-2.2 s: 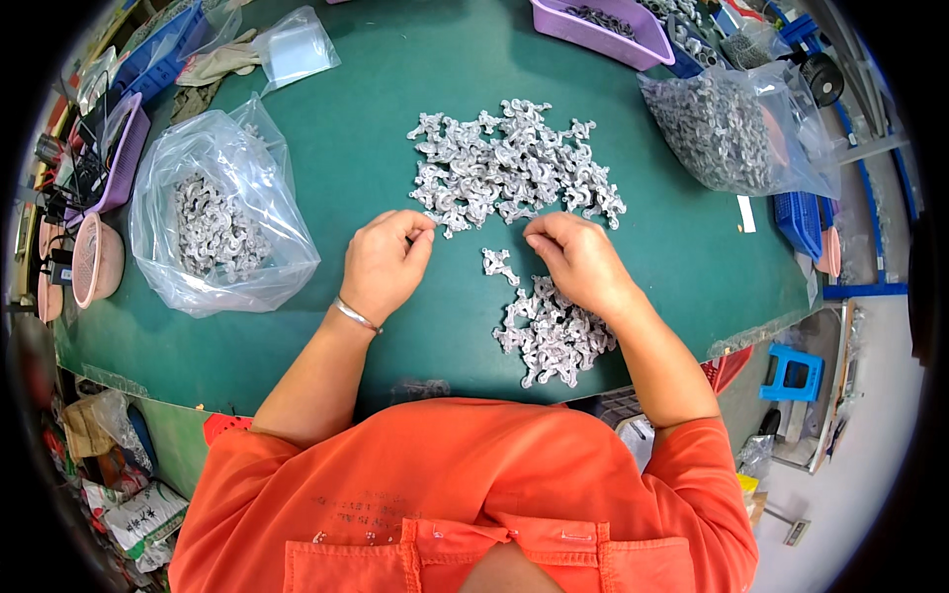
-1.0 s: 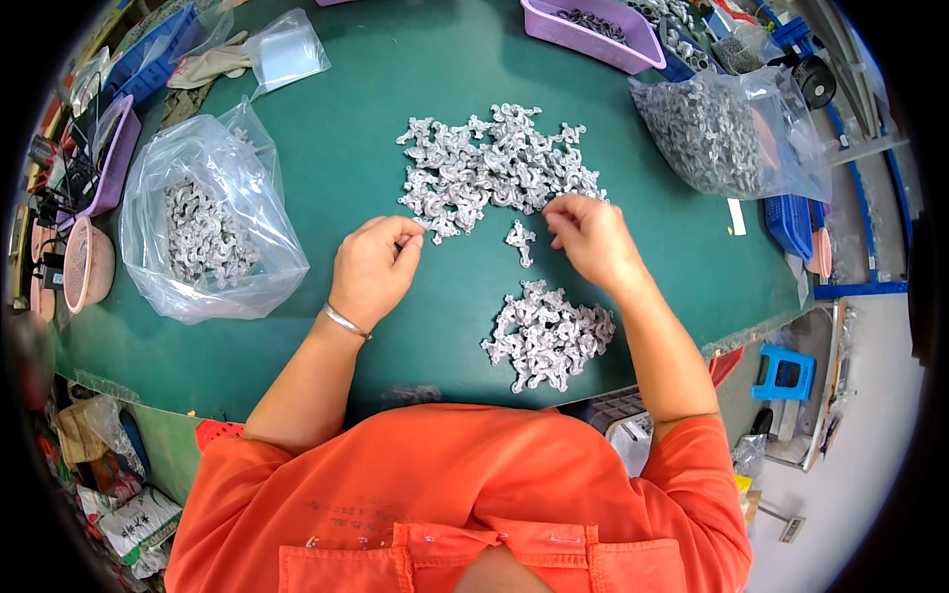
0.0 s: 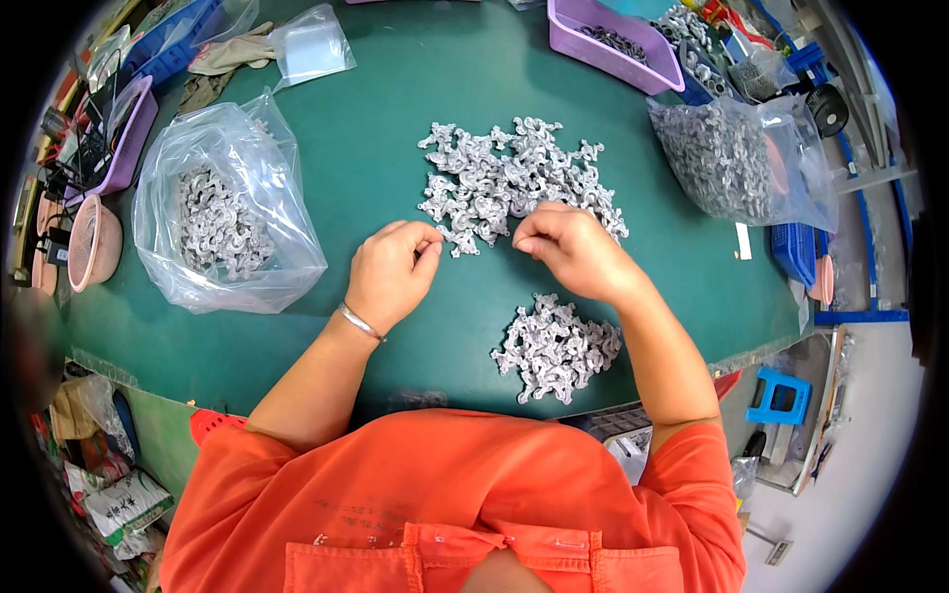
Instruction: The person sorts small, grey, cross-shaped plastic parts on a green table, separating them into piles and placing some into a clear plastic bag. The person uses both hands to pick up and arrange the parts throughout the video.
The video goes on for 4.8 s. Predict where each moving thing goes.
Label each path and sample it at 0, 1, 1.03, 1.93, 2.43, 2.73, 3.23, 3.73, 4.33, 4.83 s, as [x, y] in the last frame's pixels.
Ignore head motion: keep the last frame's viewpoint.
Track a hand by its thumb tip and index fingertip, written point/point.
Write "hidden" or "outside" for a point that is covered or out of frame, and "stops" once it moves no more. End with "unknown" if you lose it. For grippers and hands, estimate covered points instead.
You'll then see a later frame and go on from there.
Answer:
grey cross-shaped plastic part: hidden [505, 296] [505, 296] [505, 296] [505, 296] [505, 296] [501, 296] [525, 267] hidden hidden
grey cross-shaped plastic part: hidden [519, 255] [523, 253] [572, 260] [574, 263] [583, 259] hidden hidden hidden hidden
grey cross-shaped plastic part: hidden [493, 233] [493, 233] [493, 233] [493, 233] [493, 233] [493, 233] [493, 233] [491, 233] [500, 261]
right hand: [523, 244]/[523, 240] [542, 245]/[533, 241] [546, 246]/[536, 242] [583, 269]/[583, 247] [603, 259]/[600, 248] [576, 270]/[589, 257] [513, 294]/[514, 281] [532, 266]/[535, 248] [516, 247]/[495, 231] [504, 270]/[504, 253]

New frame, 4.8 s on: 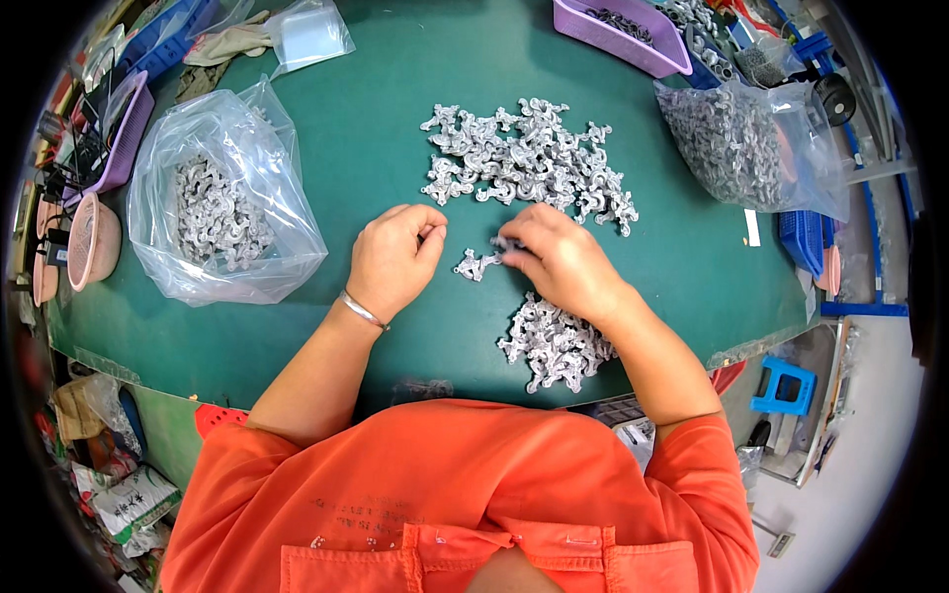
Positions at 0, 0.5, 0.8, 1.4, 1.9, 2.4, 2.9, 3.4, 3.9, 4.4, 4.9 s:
small heap of grey plastic parts: [556, 342] [556, 342] [556, 342] [556, 342] [556, 342] [567, 332] [544, 266] [612, 292] [778, 212] hidden hidden
grey cross-shaped plastic part: [474, 265] [474, 265] [474, 265] [474, 265] [544, 258] hidden hidden hidden hidden hidden hidden
grey cross-shaped plastic part: [506, 245] [530, 250] [534, 247] hidden hidden hidden hidden hidden hidden hidden hidden
grey cross-shaped plastic part: hidden hidden hidden hidden hidden hidden hidden hidden [614, 268] [614, 268] [586, 257]
right hand: [510, 254]/[510, 236] [577, 223]/[571, 213] [531, 257]/[539, 246] [507, 241]/[516, 238] [543, 269]/[548, 261] [545, 391]/[575, 297] [507, 290]/[563, 221] [623, 261]/[599, 234] [814, 232]/[792, 165] [834, 125]/[823, 119] [573, 265]/[581, 243]

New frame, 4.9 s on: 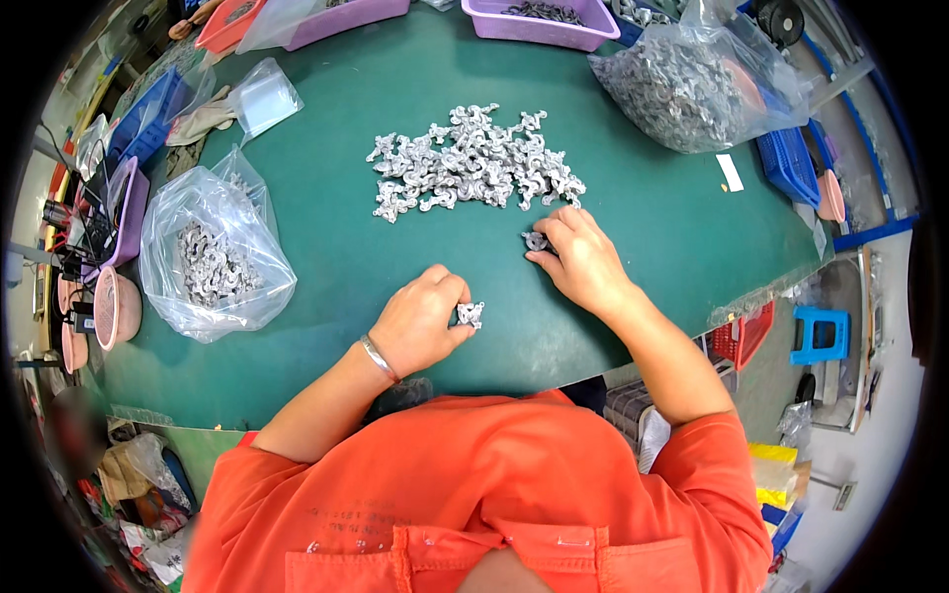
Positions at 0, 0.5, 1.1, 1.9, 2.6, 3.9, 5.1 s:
grey cross-shaped plastic part: hidden hidden hidden [544, 306] [527, 344] [510, 352] [510, 352]
grey cross-shaped plastic part: hidden hidden hidden [544, 294] [544, 294] [552, 341] [535, 344]
left hand: [468, 325]/[463, 298] [455, 204]/[433, 178] [490, 238]/[497, 210] [435, 302]/[437, 284] [493, 402]/[491, 378] [495, 404]/[485, 380] [495, 403]/[495, 369]
right hand: [533, 251]/[537, 229] [669, 103]/[670, 102] [541, 233]/[541, 202] [574, 254]/[574, 244] [536, 320]/[537, 314] [570, 344]/[567, 328] [556, 360]/[556, 353]

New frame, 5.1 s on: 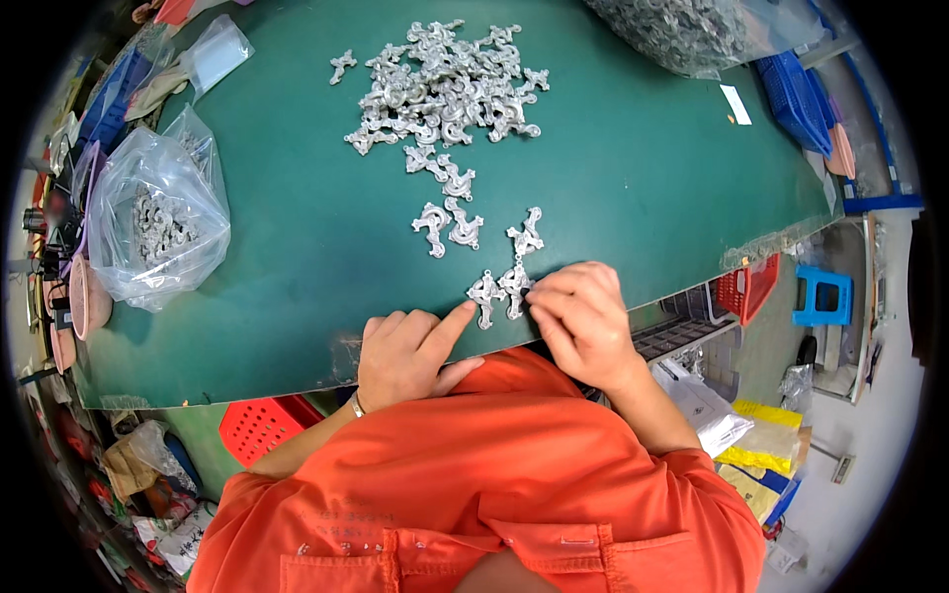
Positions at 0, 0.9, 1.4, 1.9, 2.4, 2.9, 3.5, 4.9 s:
grey cross-shaped plastic part: [525, 234] [536, 237] [451, 308] hidden hidden hidden hidden hidden
grey cross-shaped plastic part: [466, 228] [466, 228] [466, 228] [495, 227] [496, 219] [506, 211] [533, 204] hidden
left hand: [472, 358]/[468, 317] [473, 361]/[469, 322] [448, 324]/[437, 288] [131, 227]/[117, 214] [398, 332]/[391, 307] [404, 328]/[403, 308] [408, 330]/[407, 310] [410, 326]/[412, 320]
right hand: [542, 305]/[541, 295] [556, 237]/[559, 214] [477, 303]/[469, 290] [500, 236]/[490, 216] [521, 227]/[503, 216] [508, 221]/[514, 192] [567, 200]/[555, 183] [523, 166]/[522, 161]

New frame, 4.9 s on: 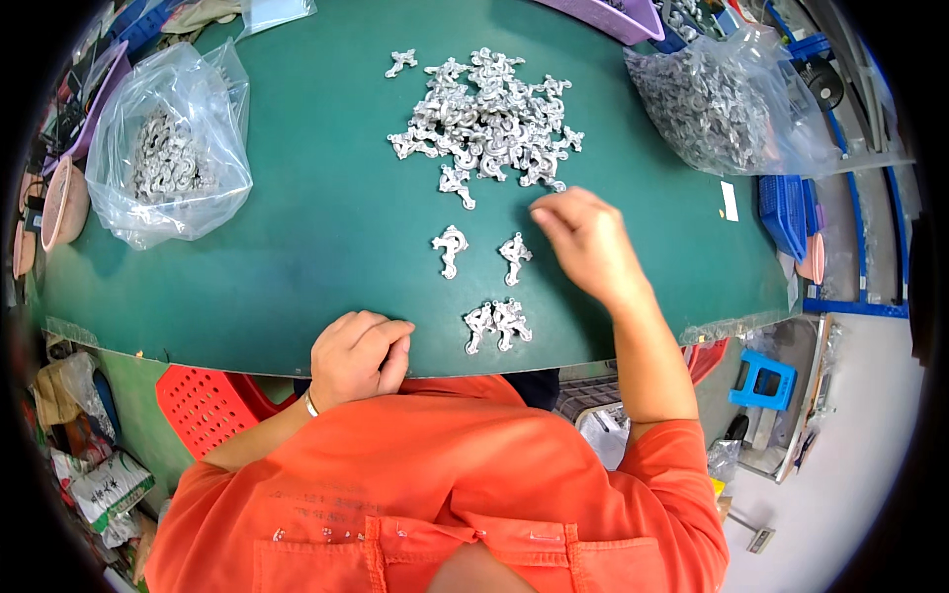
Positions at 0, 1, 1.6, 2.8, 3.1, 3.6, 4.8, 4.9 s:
grey cross-shaped plastic part: [455, 184] [455, 184] [455, 184] [455, 184] [455, 182] [466, 284] stops
right hand: [541, 215]/[541, 210] [452, 262]/[458, 227] [508, 214]/[498, 204] [705, 21]/[694, 16] [488, 191]/[463, 163] [504, 211]/[496, 196] [567, 212]/[567, 205] [549, 215]/[549, 205]

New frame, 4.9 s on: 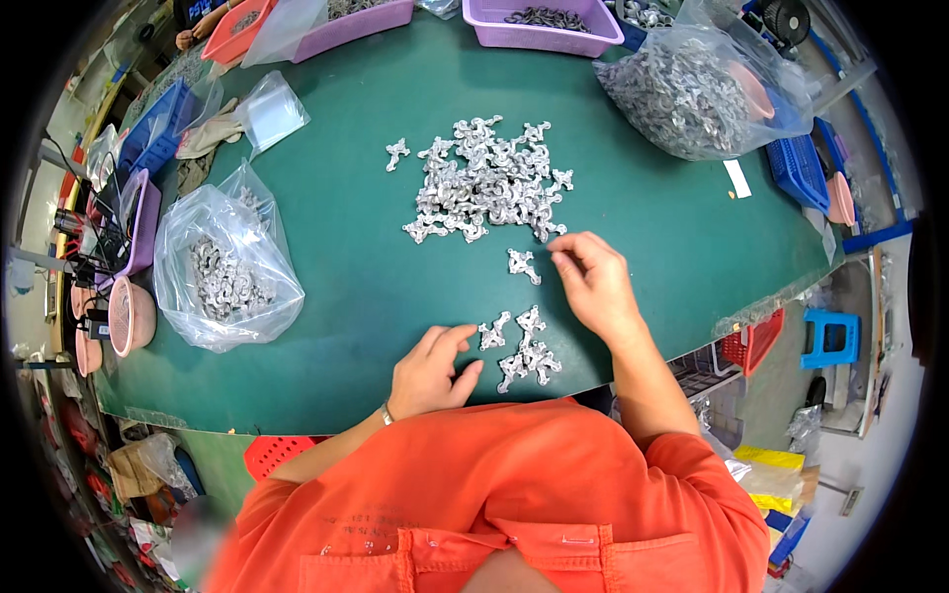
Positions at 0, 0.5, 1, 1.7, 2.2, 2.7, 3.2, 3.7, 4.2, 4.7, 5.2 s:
grey cross-shaped plastic part: [523, 264] [523, 264] [523, 264] [535, 282] [529, 323] hidden hidden hidden hidden hidden hidden
grey cross-shaped plastic part: hidden hidden hidden [545, 226] [547, 227] [545, 249] [535, 294] hidden hidden hidden hidden
grey cross-shaped plastic part: hidden hidden hidden hidden hidden hidden hidden [511, 240] [537, 278] [443, 334] hidden
left hand: [472, 365]/[471, 334] [478, 354]/[483, 330] [474, 358]/[478, 335] [474, 354]/[479, 332] [475, 358]/[479, 336] [475, 358]/[480, 336] [477, 358]/[481, 336] [479, 356]/[483, 335] [477, 356]/[481, 333] [453, 335]/[449, 307] [222, 272]/[214, 260]
right hand: [557, 256]/[555, 247] [525, 274]/[533, 251] [551, 248]/[551, 238] [547, 270]/[551, 256] [551, 239]/[553, 220] [591, 225]/[585, 218] [541, 310]/[536, 288] [521, 246]/[522, 239] [568, 241]/[565, 239] [477, 320]/[471, 300] [561, 224]/[559, 213]

